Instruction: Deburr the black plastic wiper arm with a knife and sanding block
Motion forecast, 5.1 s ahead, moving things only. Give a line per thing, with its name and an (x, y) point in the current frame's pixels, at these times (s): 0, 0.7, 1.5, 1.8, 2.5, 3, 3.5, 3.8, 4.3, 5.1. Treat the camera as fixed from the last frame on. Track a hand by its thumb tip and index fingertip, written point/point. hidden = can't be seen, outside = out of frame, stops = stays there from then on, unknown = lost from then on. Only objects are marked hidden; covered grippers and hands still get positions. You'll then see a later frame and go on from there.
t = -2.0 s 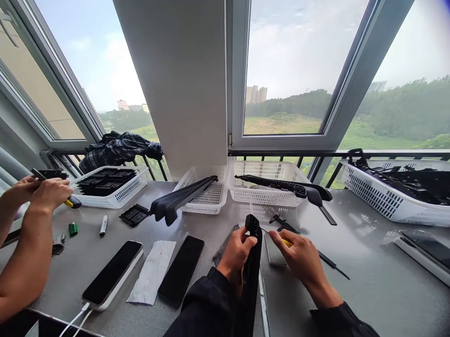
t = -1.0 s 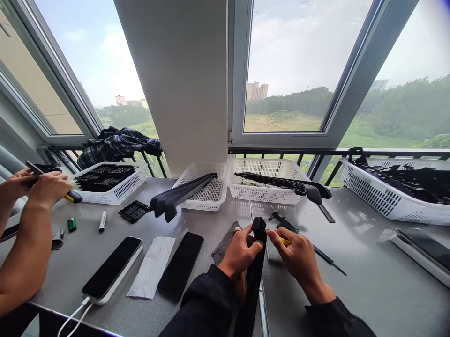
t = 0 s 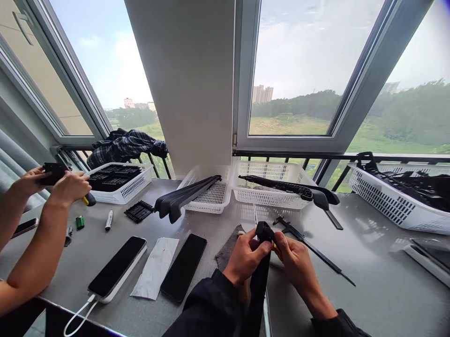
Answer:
small yellow-handled deburring knife: (277, 246) (280, 241) (285, 246) (285, 247) (281, 244) (281, 241) (284, 246) (284, 245) (288, 243) (289, 244)
left hand: (272, 243)/(272, 244) (274, 244)/(270, 244) (279, 247)/(271, 247) (279, 246)/(266, 248) (277, 247)/(277, 247) (279, 251)/(275, 250) (278, 245)/(270, 248) (277, 244)/(272, 246) (270, 237)/(272, 235) (267, 233)/(266, 230)

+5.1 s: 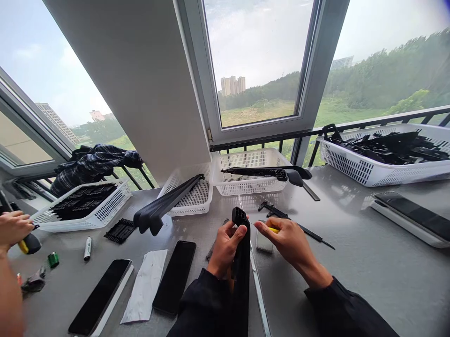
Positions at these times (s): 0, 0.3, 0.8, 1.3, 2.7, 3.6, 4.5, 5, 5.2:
black plastic wiper arm: (242, 274) (241, 272) (245, 274) (241, 272) (242, 269) (239, 260) (242, 261) (237, 256) (244, 254)
small yellow-handled deburring knife: (271, 229) (272, 228) (270, 230) (266, 232) (263, 232) (262, 235) (263, 234) (256, 244) (262, 235)
left hand: (247, 225)/(250, 220) (246, 224)/(249, 219) (248, 226)/(250, 220) (235, 218)/(244, 218) (236, 217)/(243, 226) (227, 215)/(239, 228) (235, 218)/(250, 224) (224, 213)/(239, 222) (228, 215)/(246, 219)
right hand: (254, 221)/(270, 239) (256, 219)/(271, 239) (254, 221)/(267, 240) (250, 225)/(263, 241) (250, 225)/(262, 239) (248, 228)/(265, 248) (252, 227)/(267, 245) (241, 239)/(259, 255) (247, 230)/(265, 247)

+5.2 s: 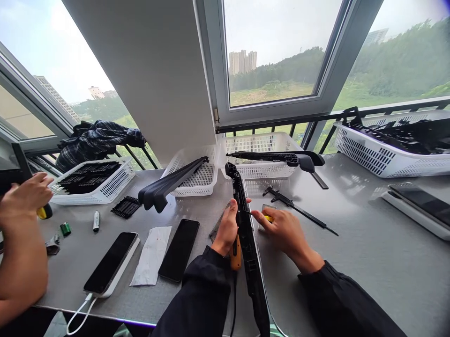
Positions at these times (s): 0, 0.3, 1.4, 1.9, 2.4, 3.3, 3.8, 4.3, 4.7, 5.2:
black plastic wiper arm: (246, 234) (240, 234) (240, 232) (241, 232) (234, 227) (233, 224) (233, 226) (232, 222) (224, 214) (207, 205)
small yellow-handled deburring knife: (265, 217) (261, 223) (258, 225) (260, 224) (255, 234) (255, 232) (256, 233) (255, 234) (255, 234) (256, 228)
left hand: (233, 196)/(250, 201) (227, 194)/(242, 197) unknown
right hand: (250, 212)/(267, 229) (248, 215)/(266, 233) (246, 216)/(260, 238) (246, 220)/(263, 235) (240, 230)/(260, 243) (241, 228)/(261, 243) (241, 229)/(260, 245) (240, 231)/(259, 245) (240, 231)/(259, 245) (242, 224)/(261, 239)

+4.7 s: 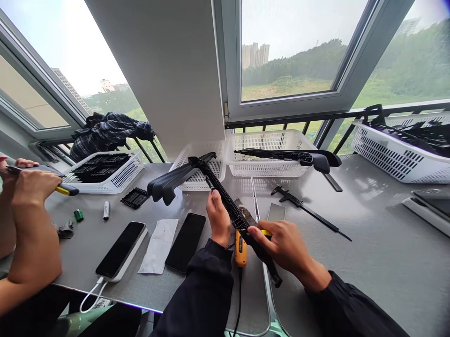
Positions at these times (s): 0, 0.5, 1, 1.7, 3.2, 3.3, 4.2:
black plastic wiper arm: (231, 210) (215, 200) (226, 208) (220, 202) (235, 202) (235, 202) hidden
left hand: (217, 186)/(223, 198) (221, 190)/(221, 208) (224, 191)/(223, 206) (225, 192)/(222, 207) (235, 191)/(234, 199) (235, 191)/(235, 199) unknown
right hand: (248, 228)/(266, 243) (250, 221)/(268, 237) (247, 229)/(269, 241) (251, 221)/(266, 237) (243, 237)/(262, 248) (244, 237)/(263, 248) (253, 224)/(272, 238)

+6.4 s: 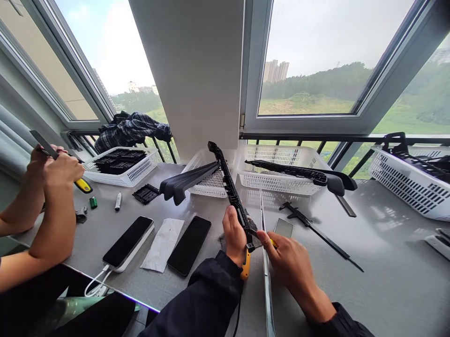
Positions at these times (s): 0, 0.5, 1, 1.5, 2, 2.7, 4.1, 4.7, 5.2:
black plastic wiper arm: (233, 194) (232, 189) (234, 187) (244, 186) (246, 186) (246, 185) (247, 189) (251, 189) (257, 193)
small yellow-handled deburring knife: (269, 241) (275, 238) (271, 246) (272, 245) (275, 243) (274, 243) (278, 242) (279, 241) (280, 239)
left hand: (231, 202)/(242, 207) (231, 201)/(241, 202) (233, 195)/(243, 200) (241, 197)/(244, 214) (243, 198)/(250, 206) (243, 198)/(250, 208) (243, 201)/(251, 211) (249, 203)/(250, 217) (254, 203)/(250, 220)
right hand: (258, 233)/(268, 255) (265, 230)/(273, 253) (256, 239)/(266, 253) (257, 237)/(267, 252) (260, 234)/(270, 252) (260, 233)/(269, 252) (263, 232)/(271, 252) (264, 230)/(273, 251) (267, 228)/(277, 248)

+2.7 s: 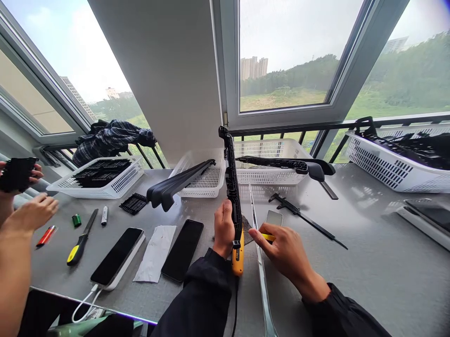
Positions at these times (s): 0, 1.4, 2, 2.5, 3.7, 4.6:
black plastic wiper arm: (233, 183) (235, 187) (238, 186) (243, 190) (263, 200) (265, 200)
small yellow-handled deburring knife: (265, 236) (268, 235) (269, 233) (271, 231) (283, 221) (282, 225)
left hand: (230, 197)/(239, 205) (231, 199)/(241, 208) (237, 200)/(240, 214) (241, 200)/(240, 217) (260, 211)/(264, 213) (262, 215)/(265, 215)
right hand: (250, 229)/(262, 245) (252, 227)/(264, 245) (254, 225)/(266, 244) (256, 222)/(269, 240) (270, 211)/(281, 232) (268, 215)/(276, 233)

